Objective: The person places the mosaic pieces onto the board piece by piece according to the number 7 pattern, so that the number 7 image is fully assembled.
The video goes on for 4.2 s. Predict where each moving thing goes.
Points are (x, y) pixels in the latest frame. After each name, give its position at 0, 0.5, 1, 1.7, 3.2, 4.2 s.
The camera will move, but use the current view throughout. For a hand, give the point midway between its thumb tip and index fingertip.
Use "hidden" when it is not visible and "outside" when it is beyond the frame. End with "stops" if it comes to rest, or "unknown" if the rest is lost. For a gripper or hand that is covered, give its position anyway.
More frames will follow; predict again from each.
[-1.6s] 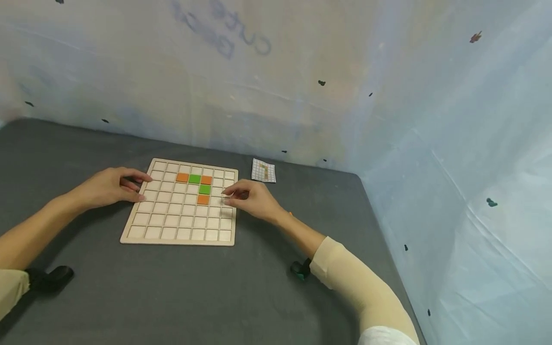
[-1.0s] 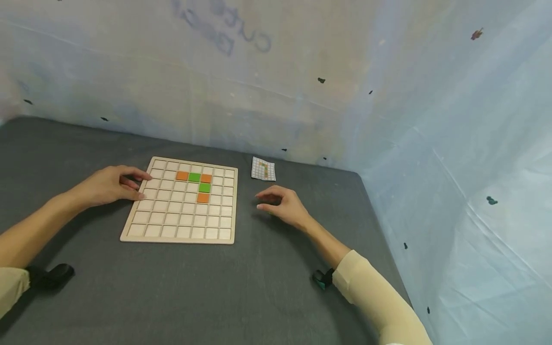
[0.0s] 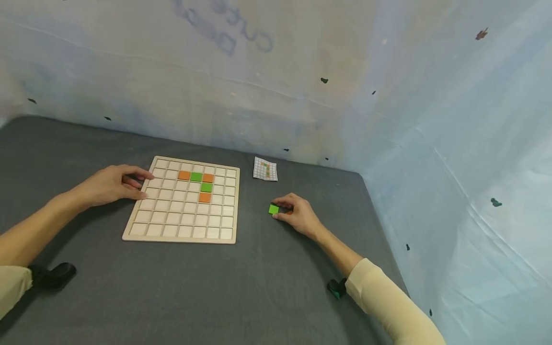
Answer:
green square mosaic tile: (273, 209) (273, 208) (268, 198) (244, 199) (204, 207) (203, 208)
right hand: (269, 210) (269, 210) (263, 200) (240, 200) (198, 208) (203, 209)

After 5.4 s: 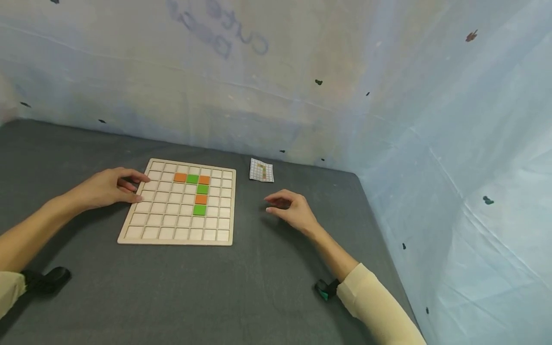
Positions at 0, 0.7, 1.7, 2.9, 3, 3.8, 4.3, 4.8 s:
orange square mosaic tile: hidden (287, 217) (284, 213) (252, 207) (248, 207) (216, 213) (199, 220) (198, 222)
right hand: (262, 206) (285, 213) (282, 215) (248, 209) (244, 209) (211, 214) (194, 222) (192, 223)

